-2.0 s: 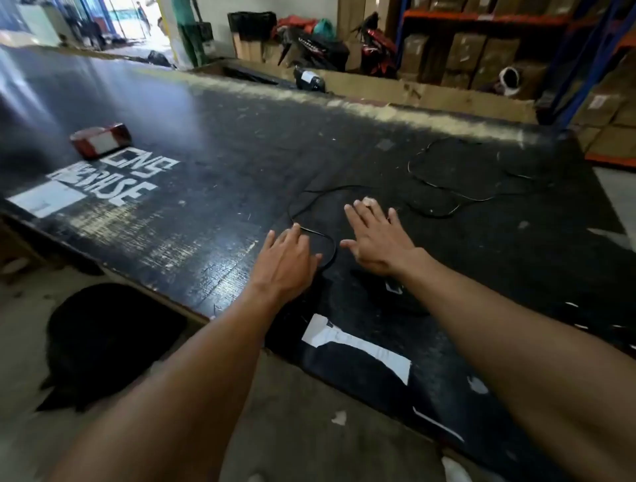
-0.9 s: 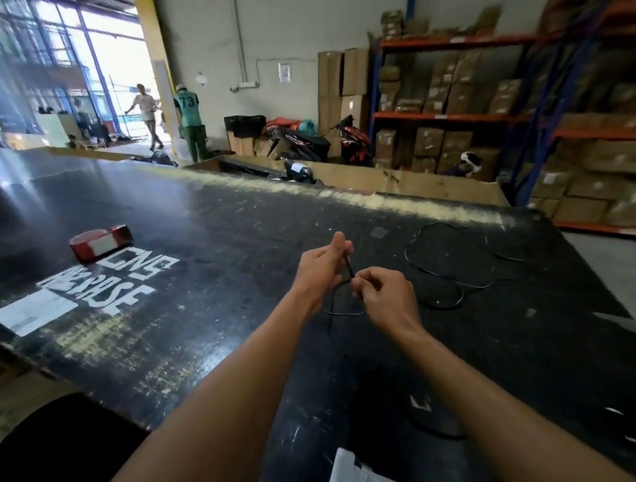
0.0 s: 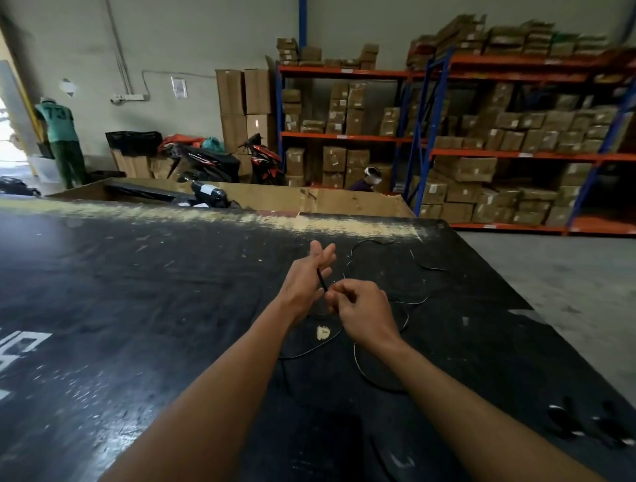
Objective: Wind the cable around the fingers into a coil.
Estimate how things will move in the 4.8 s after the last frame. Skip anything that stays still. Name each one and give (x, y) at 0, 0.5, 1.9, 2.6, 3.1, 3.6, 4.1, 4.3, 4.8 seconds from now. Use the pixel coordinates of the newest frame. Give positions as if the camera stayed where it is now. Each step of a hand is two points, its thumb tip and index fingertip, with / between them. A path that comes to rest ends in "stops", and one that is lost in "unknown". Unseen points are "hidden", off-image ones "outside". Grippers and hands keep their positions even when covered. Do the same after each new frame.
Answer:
black cable: (328, 293) (342, 313) (313, 285) (279, 266) (292, 279) (310, 318) (277, 260) (282, 256) (304, 277)
left hand: (316, 242)/(336, 246) (269, 225)/(294, 219) (308, 262)/(333, 280) (218, 216)/(240, 212) (261, 198)/(294, 192) (314, 263)/(338, 273) (250, 215)/(273, 216) (247, 200)/(275, 195) (294, 211)/(333, 211)
right hand: (330, 291)/(328, 305) (350, 316)/(351, 330) (335, 232)/(343, 233) (304, 285)/(302, 301) (316, 310)/(317, 321) (348, 215)/(344, 221) (324, 257)/(321, 275) (309, 325)/(306, 341) (319, 298)/(315, 307)

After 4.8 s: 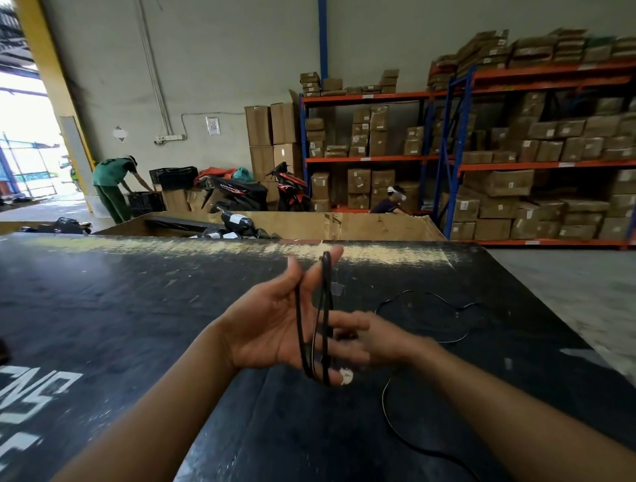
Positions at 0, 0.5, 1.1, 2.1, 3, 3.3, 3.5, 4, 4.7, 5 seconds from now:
black cable: (318, 323) (308, 359) (281, 303) (318, 353) (282, 301) (293, 297) (302, 293) (314, 354) (294, 316) (289, 302)
left hand: (302, 258)/(344, 256) (304, 301)/(333, 307) (258, 260)/(289, 262) (310, 290)/(354, 298) (262, 255)/(295, 259) (270, 246)/(307, 247) (278, 242)/(316, 239) (309, 291)/(351, 301) (279, 272)/(313, 290) (268, 259)/(299, 261)
right hand: (337, 344)/(332, 354) (341, 247)/(341, 247) (311, 340)/(316, 356) (358, 300)/(351, 306) (307, 354)/(323, 374) (301, 407)/(307, 429) (297, 416)/(301, 433) (348, 301)/(345, 304) (307, 317)/(316, 328) (307, 390)/(308, 404)

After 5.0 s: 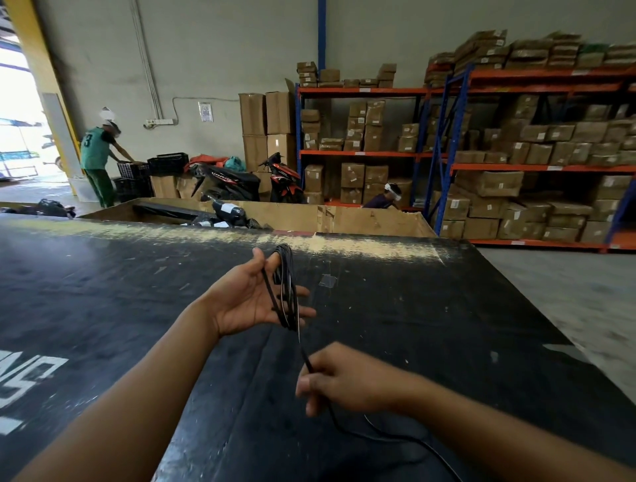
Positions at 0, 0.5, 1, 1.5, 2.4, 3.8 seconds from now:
black cable: (285, 291) (302, 291) (326, 342) (310, 340) (306, 273) (330, 312)
left hand: (265, 247)/(296, 250) (285, 241)/(324, 240) (325, 284)/(366, 299) (309, 288)/(341, 315) (288, 231)/(323, 239) (333, 262)/(361, 282)
right hand: (303, 379)/(303, 392) (302, 404)/(299, 416) (351, 295)/(346, 301) (342, 253)/(344, 256) (310, 373)/(306, 396) (366, 219)/(371, 216)

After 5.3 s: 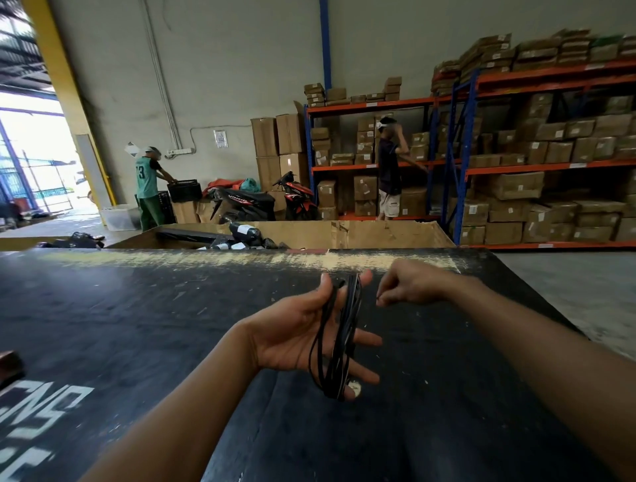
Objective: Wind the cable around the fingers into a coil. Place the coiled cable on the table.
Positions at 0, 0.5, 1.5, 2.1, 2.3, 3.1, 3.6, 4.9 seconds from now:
black cable: (338, 336) (344, 339) (347, 308) (353, 306) (354, 304) (375, 315) (393, 351) (467, 411)
left hand: (336, 275)/(376, 278) (345, 280)/(376, 282) (332, 255)/(374, 274) (327, 258)/(368, 266) (331, 255)/(373, 269) (345, 260)/(376, 290) (374, 277)/(381, 301) (447, 352)/(454, 357)
right hand: (379, 303)/(376, 303) (365, 255)/(358, 260) (342, 264)/(344, 264) (339, 295)/(348, 271) (342, 298)/(351, 273) (375, 288)/(370, 280) (393, 315)/(388, 301) (464, 380)/(456, 355)

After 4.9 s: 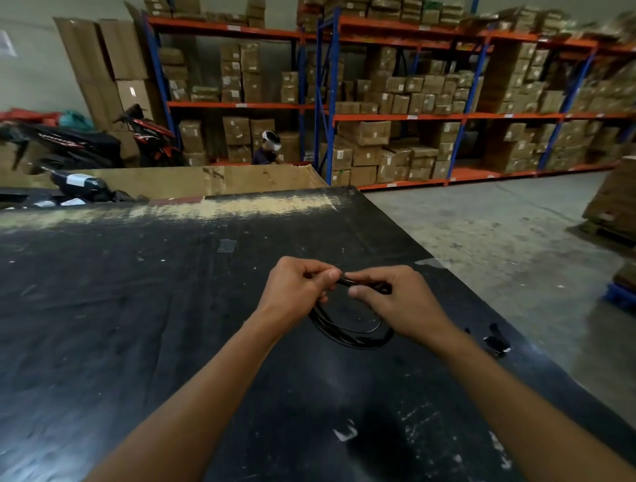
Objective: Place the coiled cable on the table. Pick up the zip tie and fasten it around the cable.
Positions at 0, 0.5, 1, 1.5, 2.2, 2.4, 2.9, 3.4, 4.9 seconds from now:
black cable: (352, 313) (421, 328) (436, 322) (425, 310) (420, 291) (430, 294) (438, 302) (437, 294) (432, 297)
black cable tie with white tab: (497, 341) (497, 341) (497, 341) (485, 336) (450, 272) (459, 265) (467, 270) (464, 264) (456, 259)
left hand: (334, 271)/(340, 273) (403, 289)/(408, 287) (417, 287)/(421, 291) (408, 280)/(411, 282) (408, 259)/(412, 261) (422, 261)/(426, 263) (429, 270)/(432, 271) (430, 274)/(425, 263) (421, 266)/(421, 266)
right hand: (349, 289)/(342, 271) (421, 291)/(414, 290) (483, 321)/(477, 316) (469, 348)/(474, 343) (428, 289)/(429, 280) (437, 285)/(441, 277) (442, 283)/(445, 274) (445, 265)/(445, 259) (453, 240)/(450, 252)

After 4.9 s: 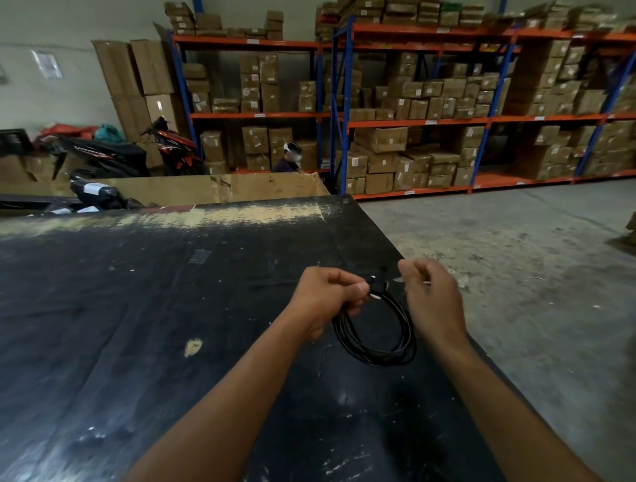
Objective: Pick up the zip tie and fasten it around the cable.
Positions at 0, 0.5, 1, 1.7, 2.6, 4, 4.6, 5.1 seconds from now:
black cable: (375, 326) (341, 320) (339, 387) (386, 392) (382, 350) (380, 333) (378, 344) (373, 347)
black cable tie with white tab: (376, 286) (309, 302) (314, 442) (389, 445) (391, 386) (381, 371) (366, 384) (361, 387)
black cable tie: hidden (468, 393) hidden hidden (462, 319) (402, 306) (398, 303) (384, 309)
left hand: (365, 289)/(365, 289) (323, 290)/(324, 289) (325, 313)/(328, 352) (378, 333)/(384, 361) (369, 317)/(372, 324) (377, 294)/(380, 299) (380, 307)/(388, 309) (367, 305)/(370, 308)
right hand: (400, 260)/(397, 273) (370, 359)/(360, 340) (353, 355)/(368, 383) (403, 346)/(404, 360) (439, 323)/(453, 320) (398, 304)/(395, 298) (392, 303)/(399, 295) (387, 288)/(400, 320)

